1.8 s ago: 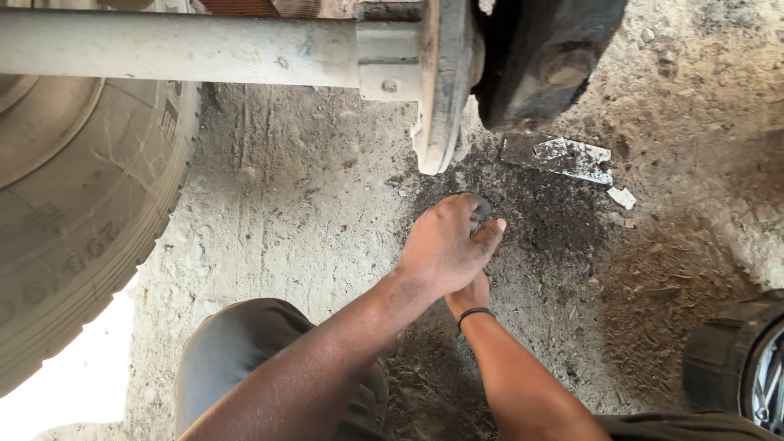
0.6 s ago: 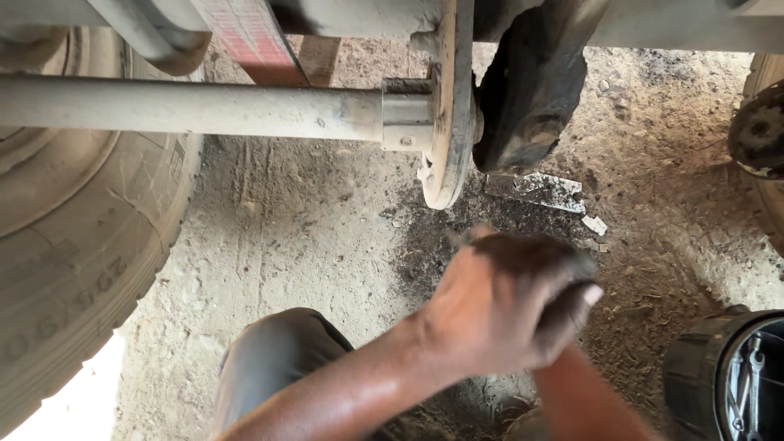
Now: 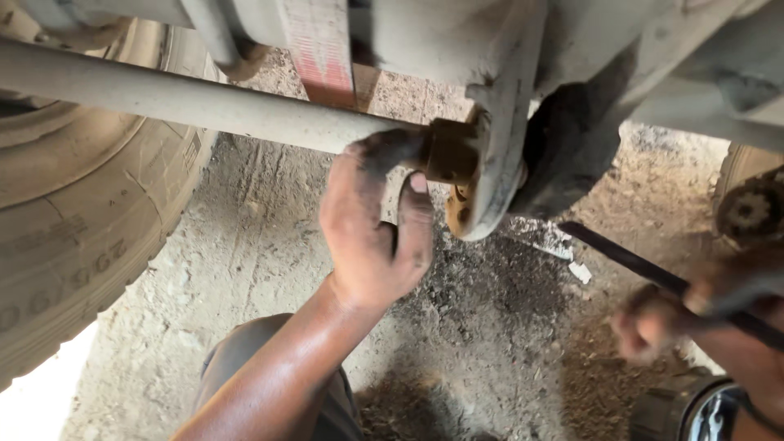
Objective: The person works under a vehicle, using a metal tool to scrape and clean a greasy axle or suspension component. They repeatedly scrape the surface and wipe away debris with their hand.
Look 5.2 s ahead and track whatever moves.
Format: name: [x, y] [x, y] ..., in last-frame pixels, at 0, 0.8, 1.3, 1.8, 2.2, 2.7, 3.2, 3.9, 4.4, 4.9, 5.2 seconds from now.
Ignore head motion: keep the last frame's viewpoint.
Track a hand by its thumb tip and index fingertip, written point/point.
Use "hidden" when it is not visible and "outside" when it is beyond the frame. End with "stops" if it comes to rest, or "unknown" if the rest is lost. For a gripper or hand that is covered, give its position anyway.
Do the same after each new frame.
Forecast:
flat dark metal scraper: [674, 284] [700, 118] [698, 96] [625, 107] [611, 112] [600, 129] [657, 98] [639, 143] [614, 162] [593, 199] [589, 240]
left hand: [406, 177]/[412, 145] [436, 134]/[405, 139] [438, 133]/[407, 135] [438, 136]/[408, 138] [434, 134]/[407, 137] [435, 135]/[409, 135] [433, 134]/[404, 134] [434, 135]/[406, 130] [438, 140]/[408, 133] stops
right hand: [718, 299]/[639, 255] [657, 138]/[657, 130] [642, 122]/[636, 99] [591, 85]/[594, 99] [566, 98]/[580, 106] [567, 107]/[579, 122] [605, 115]/[605, 113] [646, 154]/[641, 147] [636, 187]/[632, 168] [615, 231]/[611, 218] [574, 248]/[589, 252]

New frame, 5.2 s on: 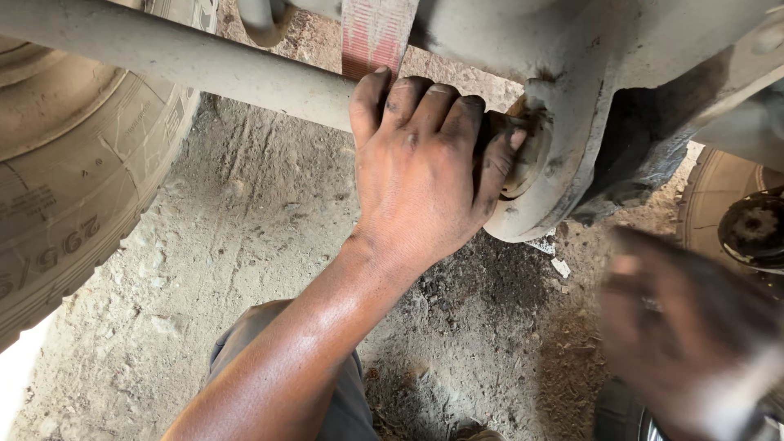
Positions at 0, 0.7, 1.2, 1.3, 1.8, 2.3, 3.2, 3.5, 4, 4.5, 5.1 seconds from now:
flat dark metal scraper: [637, 243] [636, 218] [626, 210] [624, 208] [615, 202] [600, 220] [598, 214] [597, 211] [658, 160] [649, 170] [623, 193]
right hand: [622, 250]/[635, 254] [612, 249]/[611, 245] [626, 266]/[617, 216] [624, 275]/[616, 221] [635, 250]/[625, 225] [637, 260]/[626, 206] [609, 252]/[592, 201] [621, 239]/[605, 198] [655, 224]/[652, 179] [633, 215]/[633, 176] [634, 232]/[635, 206]

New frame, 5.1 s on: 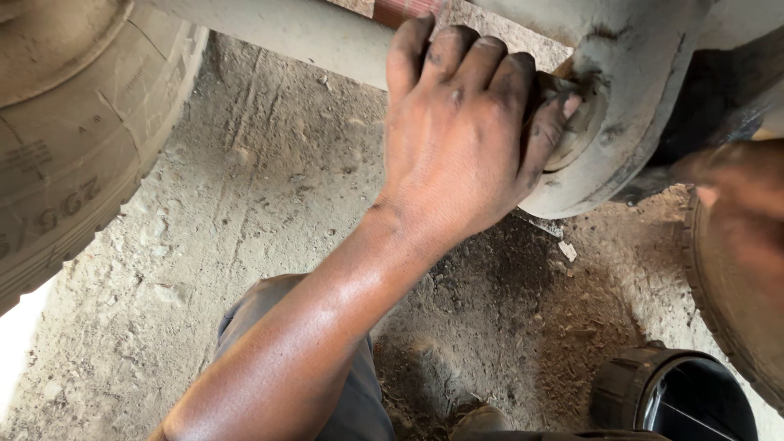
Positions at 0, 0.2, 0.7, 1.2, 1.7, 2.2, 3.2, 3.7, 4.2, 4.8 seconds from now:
flat dark metal scraper: [662, 176] [680, 166] [635, 187] [674, 170] hidden hidden hidden [745, 27] [726, 36] [723, 74]
right hand: [670, 217]/[672, 191] [677, 212]/[675, 191] [689, 212]/[674, 208] [666, 199]/[668, 197] [663, 94]/[668, 98] [664, 83]/[672, 87] [657, 81]/[667, 81] [674, 57]/[681, 59] [688, 64]/[695, 66] [703, 67]/[707, 71]

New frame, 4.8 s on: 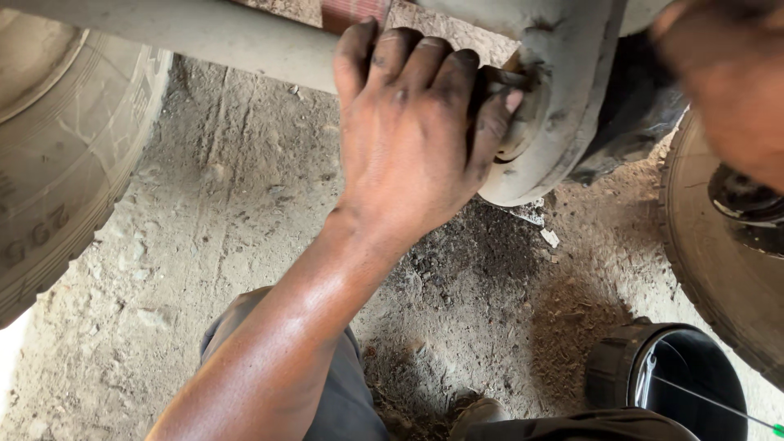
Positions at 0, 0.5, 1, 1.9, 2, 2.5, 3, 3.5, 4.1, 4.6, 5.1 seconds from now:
flat dark metal scraper: [654, 58] [654, 90] [717, 25] hidden hidden hidden [711, 94] [694, 107] [687, 110] [709, 91] [714, 86]
right hand: [638, 52]/[643, 56] [630, 81]/[636, 73] [624, 60]/[627, 66] [656, 49]/[656, 57] [642, 59]/[643, 65] [631, 64]/[635, 55] [650, 52]/[645, 52] [645, 74]/[642, 76] [635, 87]/[634, 89] [643, 68]/[641, 74] [648, 50]/[648, 60]

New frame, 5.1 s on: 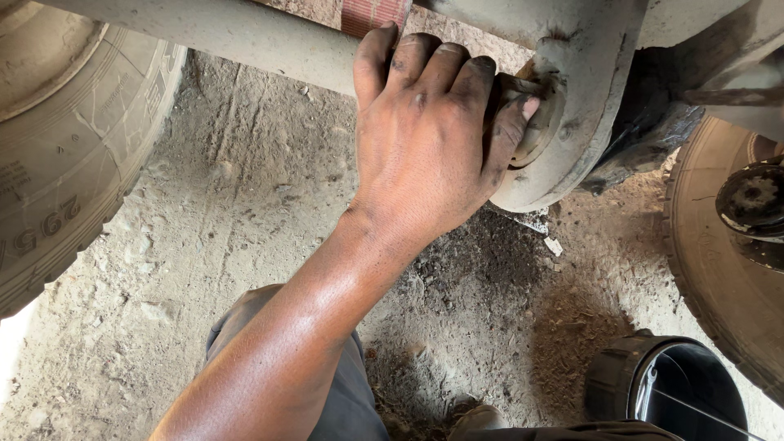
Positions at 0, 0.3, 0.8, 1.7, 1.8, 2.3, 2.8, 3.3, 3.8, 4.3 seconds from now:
flat dark metal scraper: [735, 97] [729, 60] [695, 86] [704, 88] [709, 103] [703, 87] [717, 200] [664, 279] [594, 243] [599, 249]
left hand: [524, 100]/[476, 83] [526, 101]/[477, 84] [525, 101]/[479, 80] [523, 106]/[478, 86] [523, 104]/[477, 83] [517, 106]/[475, 93] [523, 105]/[481, 94] [508, 112]/[473, 103] [504, 118]/[481, 99] [501, 125]/[473, 102]
right hand: [670, 58]/[668, 69] [680, 52]/[680, 64] [660, 85]/[664, 93] [686, 97]/[690, 111] [675, 108]/[682, 120] [659, 67]/[668, 86] [683, 190]/[685, 205] [634, 246]/[630, 247] [596, 240]/[597, 238] [605, 248]/[608, 241]

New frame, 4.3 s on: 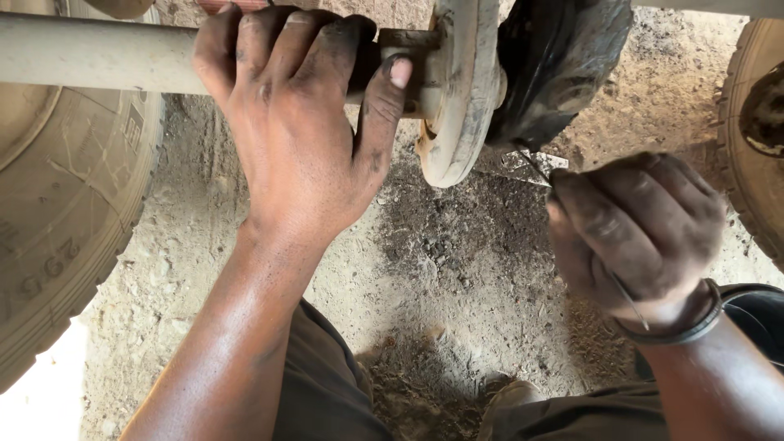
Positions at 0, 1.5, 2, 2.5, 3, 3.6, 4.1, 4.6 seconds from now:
flat dark metal scraper: [557, 196] [592, 149] [577, 151] [562, 149] [549, 144] [552, 128] [561, 135] [558, 137]
left hand: [373, 73]/[346, 56] [371, 72]/[348, 29] [360, 68]/[343, 33] [365, 82]/[350, 31] [370, 66]/[344, 57] [372, 59]/[362, 52] [387, 70]/[362, 59] [377, 70]/[357, 60]
right hand: [564, 193]/[567, 184] [570, 144]/[569, 173] [561, 135]/[559, 166] [557, 151]/[557, 166] [543, 128]/[541, 144] [516, 107]/[513, 118] [515, 122]/[517, 146] [513, 150]/[497, 145]

